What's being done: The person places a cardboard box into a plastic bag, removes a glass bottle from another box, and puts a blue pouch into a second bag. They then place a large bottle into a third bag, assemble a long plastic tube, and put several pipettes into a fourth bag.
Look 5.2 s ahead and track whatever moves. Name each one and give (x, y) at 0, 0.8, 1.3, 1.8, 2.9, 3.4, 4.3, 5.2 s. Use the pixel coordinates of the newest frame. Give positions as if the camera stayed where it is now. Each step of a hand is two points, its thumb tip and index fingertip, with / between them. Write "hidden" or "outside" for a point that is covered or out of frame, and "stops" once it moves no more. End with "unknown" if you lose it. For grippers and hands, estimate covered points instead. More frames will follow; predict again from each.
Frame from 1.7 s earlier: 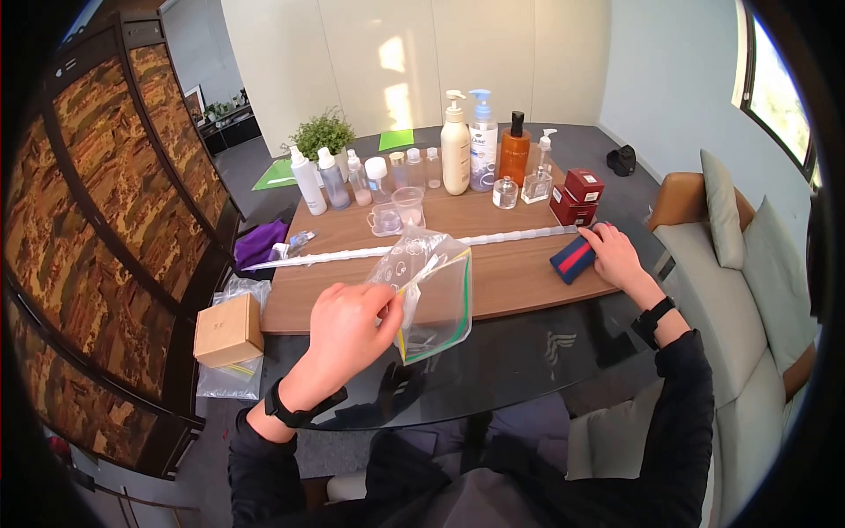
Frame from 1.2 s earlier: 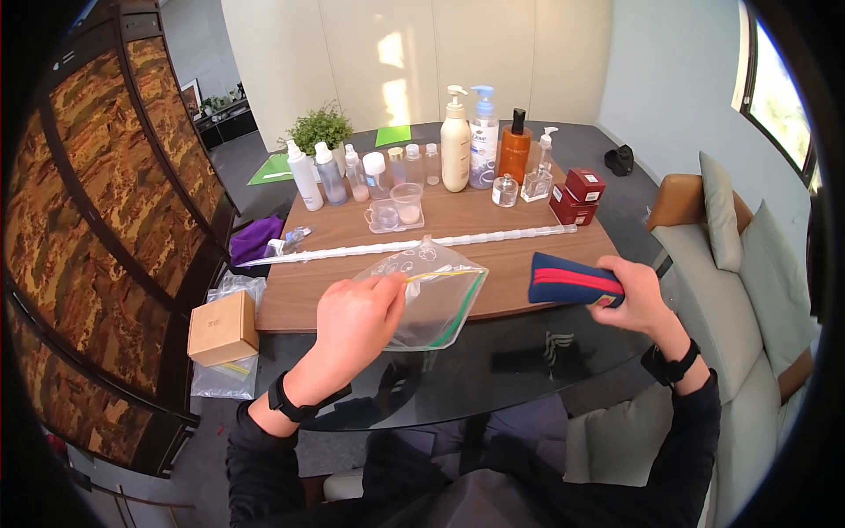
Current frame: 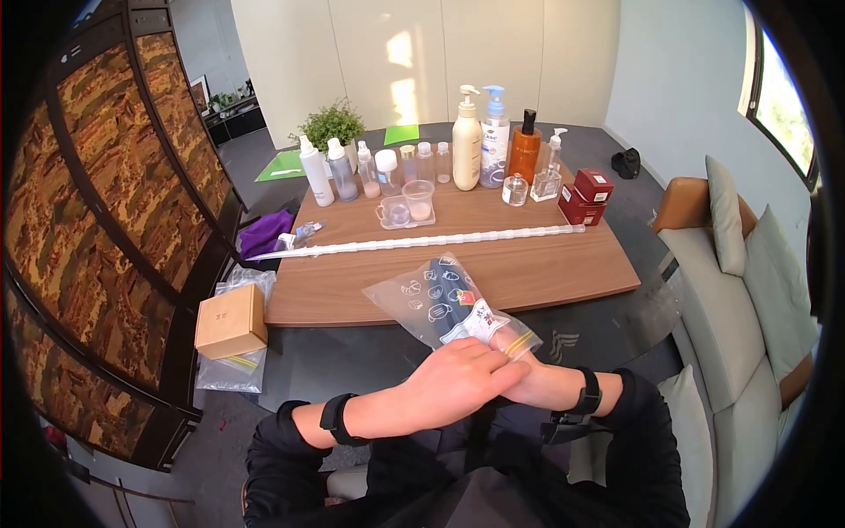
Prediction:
navy blue pouch with red zipper: (452, 301) (424, 294) (414, 294) (412, 295) (411, 290) (418, 292) (420, 291) (455, 307)
clear zip bag with yellow-green seal: (446, 310) (435, 304) (429, 304) (427, 306) (421, 304) (419, 305) (423, 304) (455, 318)
left hand: (493, 384)/(522, 368) (463, 357)/(484, 340) (468, 364)/(486, 349) (462, 390)/(477, 369) (443, 396)/(453, 367) (436, 403)/(442, 379) (437, 378)/(427, 373) (457, 409)/(448, 372)
right hand: (478, 328)/(459, 319) (450, 358)/(441, 334) (445, 347)/(441, 336) (460, 340)/(446, 347) (477, 339)/(471, 331) (477, 343)/(472, 286) (476, 352)/(466, 303) (505, 323)/(516, 281)

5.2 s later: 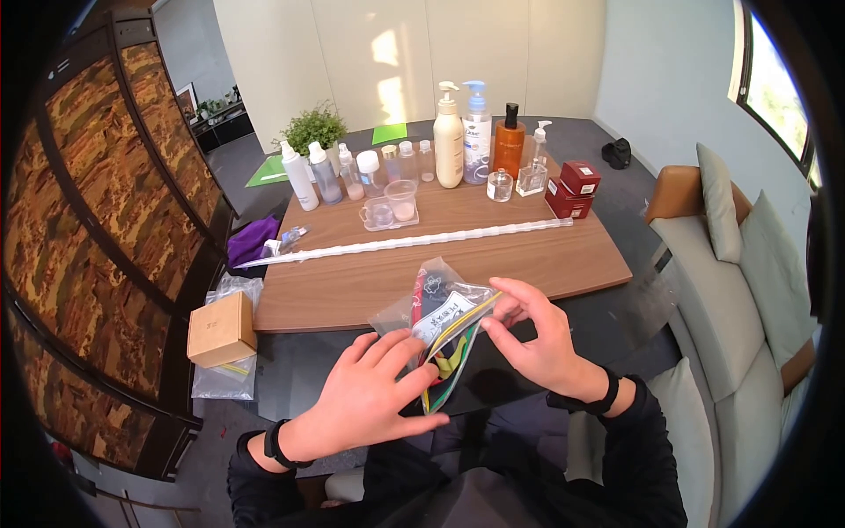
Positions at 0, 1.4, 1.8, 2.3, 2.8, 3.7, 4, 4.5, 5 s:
navy blue pouch with red zipper: (432, 310) (436, 356) (432, 355) (433, 355) (434, 364) (449, 370) (449, 368) (452, 371) (459, 374)
clear zip bag with yellow-green seal: (433, 321) (453, 338) (447, 335) (449, 338) (449, 350) (456, 355) (459, 355) (456, 359) (456, 362)
left hand: (440, 413)/(427, 376) (375, 336)/(390, 313) (385, 340)/(379, 298) (383, 344)/(376, 337) (400, 360)/(390, 353) (414, 369)/(413, 356) (408, 353)/(407, 344) (425, 351)/(430, 349) (444, 347)/(448, 343)
right hand: (485, 325)/(494, 281) (528, 315)/(545, 269) (525, 307)/(525, 293) (526, 308)/(530, 298) (511, 332)/(516, 322) (504, 336)/(509, 327) (502, 344)/(507, 334) (485, 352)/(483, 338) (469, 351)/(467, 339)

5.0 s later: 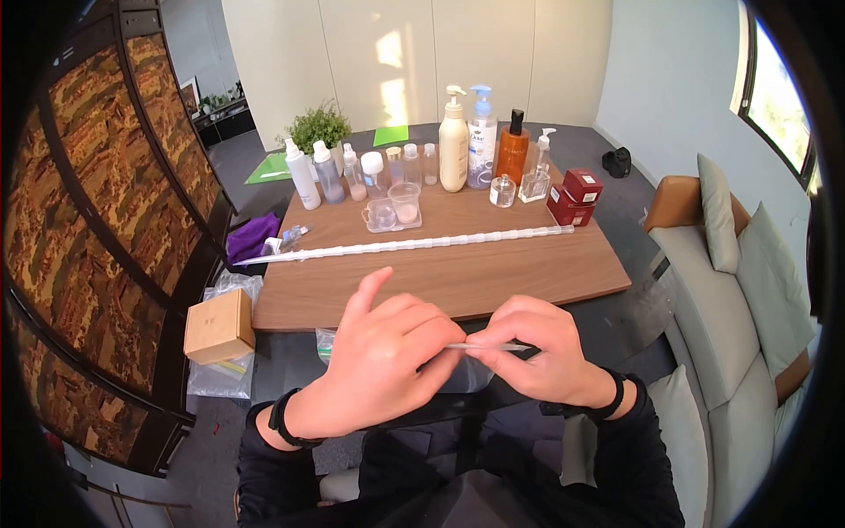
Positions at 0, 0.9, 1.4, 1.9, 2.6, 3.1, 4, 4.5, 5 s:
navy blue pouch with red zipper: (465, 378) (468, 374) (473, 366) (480, 371) (478, 370) (480, 371) (482, 369) (486, 361) (494, 367)
clear zip bag with yellow-green seal: (462, 366) (470, 361) (475, 348) (480, 358) (478, 357) (481, 358) (486, 355) (492, 343) (496, 349)
left hand: (451, 350)/(455, 346) (456, 348)/(462, 341) (445, 335)/(441, 333) (457, 349)/(458, 344) (449, 348)/(452, 339) (451, 347)/(450, 349) (458, 351)/(433, 349) (452, 335)/(443, 334) (459, 335)/(453, 329)
right hand: (475, 355)/(474, 343) (496, 345)/(499, 331) (501, 329)/(502, 314) (495, 347)/(493, 335) (497, 342)/(492, 329) (499, 344)/(494, 331) (510, 336)/(511, 326) (527, 312)/(531, 302) (514, 325)/(510, 315)

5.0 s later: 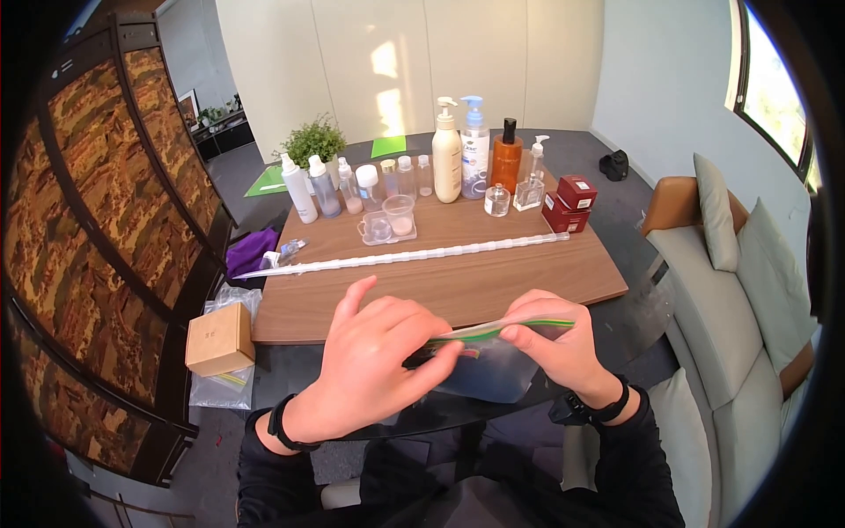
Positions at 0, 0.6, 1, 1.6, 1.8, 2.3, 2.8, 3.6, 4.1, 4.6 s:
navy blue pouch with red zipper: (483, 378) (489, 386) (490, 387) (484, 390) (486, 388) (485, 356) (503, 329) (495, 310) (441, 313) (419, 330)
clear zip bag with yellow-green seal: (485, 360) (489, 372) (488, 372) (486, 379) (485, 374) (492, 339) (508, 308) (497, 289) (443, 291) (421, 314)
left hand: (448, 347)/(441, 342) (458, 355)/(457, 353) (464, 362)/(457, 353) (463, 369)/(451, 365) (460, 370)/(445, 359) (446, 325)/(438, 322) (447, 315)/(419, 313) (489, 358)/(484, 325) (413, 346)/(418, 313) (373, 345)/(380, 307)
right hand: (503, 336)/(499, 326) (499, 352)/(498, 339) (504, 353)/(501, 341) (499, 363)/(495, 349) (510, 350)/(509, 341) (536, 294)/(536, 286) (562, 259)/(556, 253) (565, 217)/(537, 213) (506, 283)/(453, 280) (450, 338)/(415, 320)

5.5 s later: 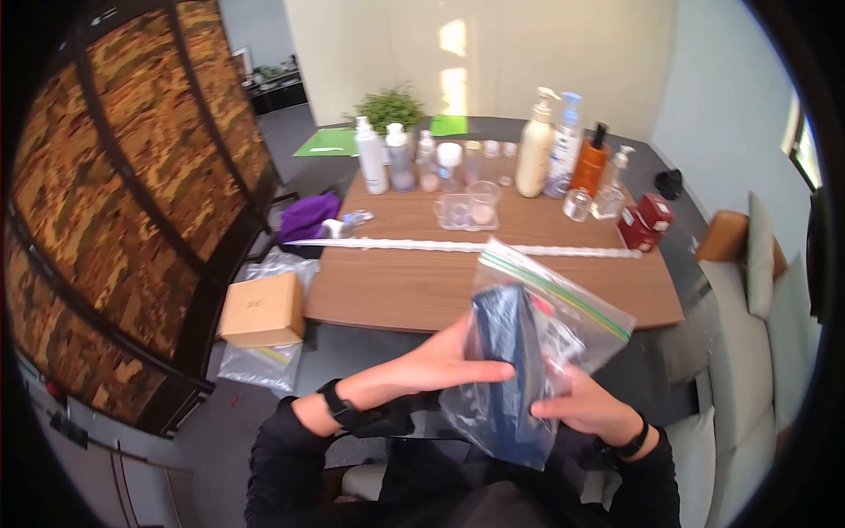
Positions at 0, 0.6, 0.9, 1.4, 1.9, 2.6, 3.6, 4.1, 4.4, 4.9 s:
navy blue pouch with red zipper: (510, 370) (218, 296) (214, 276) (256, 308) (257, 308) (257, 308) (256, 325) (256, 323) (253, 318) (265, 312)
clear zip bag with yellow-green seal: (531, 350) (219, 262) (212, 262) (266, 305) (265, 310) (265, 310) (277, 311) (280, 309) (278, 303) (290, 301)
brown cardboard box: (261, 310) (261, 310) (261, 310) (261, 310) (261, 310) (271, 320) (245, 310) (247, 309) (241, 301) (246, 297)
left hand: (514, 377)/(511, 300) (203, 268)/(189, 235) (210, 252)/(202, 232) (297, 289)/(282, 240) (255, 267)/(248, 244) (226, 299)/(232, 304) (227, 330)/(230, 329) (223, 325)/(222, 325) (207, 317)/(211, 320) (214, 302)/(218, 300)
right hand: (528, 410)/(521, 344) (552, 390)/(541, 350) (564, 382)/(554, 365) (572, 378)/(563, 368) (577, 374)/(567, 366) (317, 278)/(323, 282) (216, 328)/(222, 311) (219, 326)/(225, 315) (220, 317)/(221, 302) (232, 310)/(243, 299)

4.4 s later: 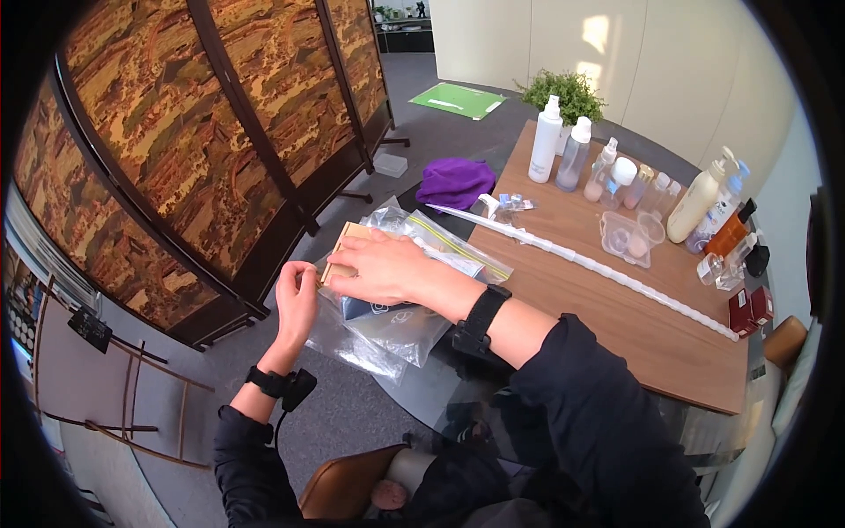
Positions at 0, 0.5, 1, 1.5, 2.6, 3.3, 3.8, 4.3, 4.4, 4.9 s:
navy blue pouch with red zipper: (378, 290) (393, 286) (411, 290) (441, 281) (444, 329) (430, 322) (420, 318) stops
clear zip bag with yellow-green seal: (415, 281) (428, 280) (446, 281) (471, 285) (448, 286) (404, 302) stops
brown cardboard box: (357, 259) (363, 253) (369, 265) (378, 270) (244, 277) (453, 361) (674, 375) (694, 431) (692, 432) (694, 443)
clear zip bag with white label: (359, 338) (364, 326) (370, 326) (375, 322) (272, 315) (420, 425) (600, 351) (610, 303) (601, 301) (613, 305)
left hand: (310, 269)/(312, 272) (320, 251)/(327, 249) (334, 270)/(337, 267) (332, 258)/(335, 258) (187, 289)/(208, 278) (338, 335)/(351, 294) (610, 336)/(598, 304) (564, 367)/(592, 338) (564, 373)/(583, 355) (597, 378)/(602, 369)
right hand: (340, 285)/(338, 261) (357, 278)/(368, 263) (374, 277)/(386, 251) (418, 260)/(427, 237) (462, 305)/(450, 299) (583, 333)/(546, 312) (703, 413)/(674, 392) (720, 464)/(697, 450) (717, 467)/(695, 454) (710, 486)/(695, 466)

